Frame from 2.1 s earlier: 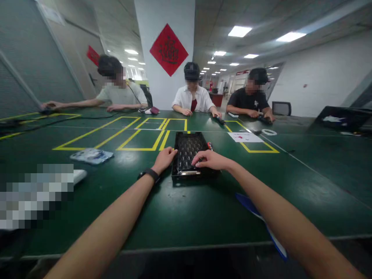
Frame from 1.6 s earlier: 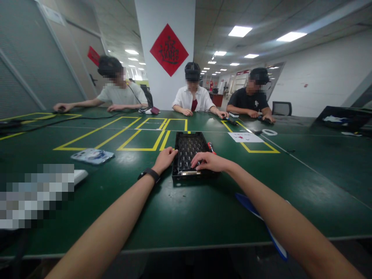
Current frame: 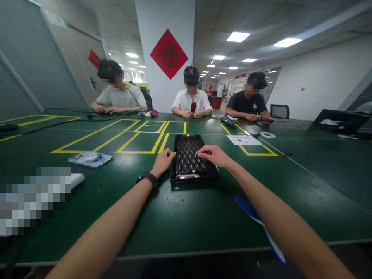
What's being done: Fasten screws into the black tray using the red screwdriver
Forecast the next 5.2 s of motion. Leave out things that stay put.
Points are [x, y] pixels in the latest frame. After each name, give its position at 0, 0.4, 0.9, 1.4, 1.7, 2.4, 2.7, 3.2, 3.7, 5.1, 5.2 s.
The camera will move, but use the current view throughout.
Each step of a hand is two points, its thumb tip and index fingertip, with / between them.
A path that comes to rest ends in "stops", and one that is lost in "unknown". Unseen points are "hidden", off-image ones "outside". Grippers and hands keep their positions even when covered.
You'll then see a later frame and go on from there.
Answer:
red and black screwdriver: [210, 152] [210, 153] [207, 140] [206, 141] [206, 141] [204, 141] [204, 141] [202, 141] stops
left hand: [175, 152]/[171, 158] [197, 160]/[193, 162] [196, 168]/[192, 169] [192, 171]/[196, 169] [193, 172]/[195, 169] [193, 172]/[194, 169] [196, 166]/[196, 164] stops
right hand: [200, 155]/[198, 156] [211, 158]/[215, 160] [202, 144]/[200, 146] [203, 147]/[200, 149] [202, 148]/[199, 150] [201, 148]/[198, 150] [201, 149]/[198, 150] [198, 150]/[199, 151] [199, 149]/[195, 149] stops

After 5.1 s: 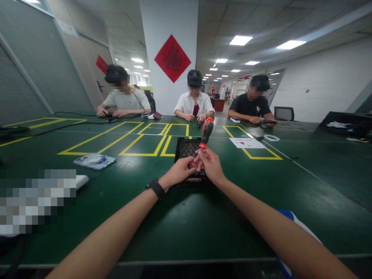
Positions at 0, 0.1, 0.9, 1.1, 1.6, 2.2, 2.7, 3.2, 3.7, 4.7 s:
right hand: [201, 152]/[197, 153] [200, 153]/[197, 154] [202, 152]/[198, 153] [200, 153]/[198, 154] [198, 155]/[197, 157] [197, 155]/[197, 157] [199, 154]/[198, 157] [199, 154]/[196, 155] [199, 154]/[198, 155] [207, 149]/[204, 145]

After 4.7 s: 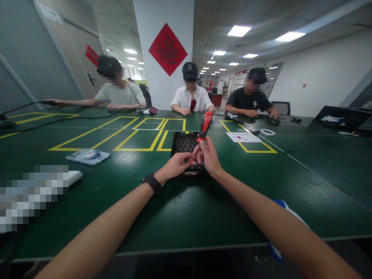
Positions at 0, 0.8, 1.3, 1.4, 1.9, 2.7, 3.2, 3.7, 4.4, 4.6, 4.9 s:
red and black screwdriver: [201, 138] [201, 138] [209, 145] [208, 146] [204, 145] [201, 147] [210, 145] [211, 145] [208, 144] [206, 140] [207, 140]
left hand: [196, 164]/[197, 164] [194, 162]/[195, 164] [177, 147]/[175, 153] [177, 147]/[174, 155] [176, 150]/[174, 153] [174, 156]/[175, 151] [180, 155]/[179, 147] [185, 156]/[185, 153] [182, 156]/[186, 154] [182, 156]/[187, 153] [187, 158]/[188, 152]
right hand: [203, 142]/[199, 138] [203, 142]/[198, 138] [204, 143]/[202, 143] [203, 144]/[201, 145] [202, 144]/[198, 146] [198, 148]/[198, 148] [212, 139]/[211, 143] [215, 139]/[215, 144] [210, 137]/[208, 141] [201, 140]/[200, 140] [202, 141]/[197, 143]

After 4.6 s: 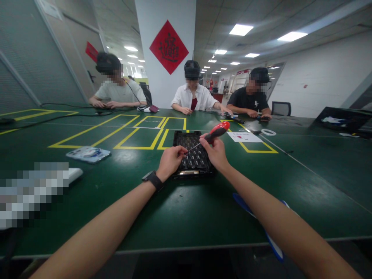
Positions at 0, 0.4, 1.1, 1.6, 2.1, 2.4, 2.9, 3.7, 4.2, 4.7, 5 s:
red and black screwdriver: [208, 139] [208, 139] [213, 143] [211, 144] [210, 143] [212, 142] [215, 141] [216, 141] [211, 137] [205, 140] [205, 139]
left hand: [183, 155]/[187, 152] [188, 157]/[189, 151] [195, 156]/[196, 168] [197, 158]/[197, 169] [197, 159]/[197, 170] [197, 158]/[197, 170] [197, 159]/[198, 169] [202, 163]/[197, 163] [201, 158]/[201, 161] [200, 162]/[198, 164] [202, 163]/[199, 164]
right hand: [203, 139]/[202, 139] [204, 140]/[199, 142] [212, 140]/[206, 149] [208, 141]/[204, 150] [208, 141]/[203, 149] [210, 140]/[205, 148] [215, 138]/[209, 146] [215, 137]/[209, 145] [210, 139]/[204, 139] [206, 143]/[200, 142] [206, 143]/[201, 142]

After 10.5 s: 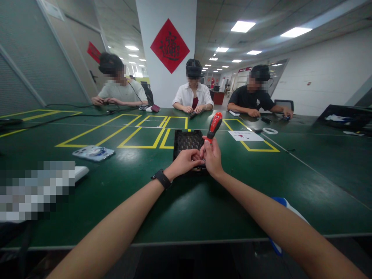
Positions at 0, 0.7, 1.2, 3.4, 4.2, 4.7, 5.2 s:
red and black screwdriver: [209, 139] [207, 138] [208, 138] [167, 142] stops
black tray: [191, 152] [191, 152] [191, 152] [191, 152] [191, 152] [192, 153] [257, 148]
left hand: [204, 162]/[203, 161] [204, 162]/[201, 161] [204, 162]/[201, 160] [168, 150]/[165, 153] stops

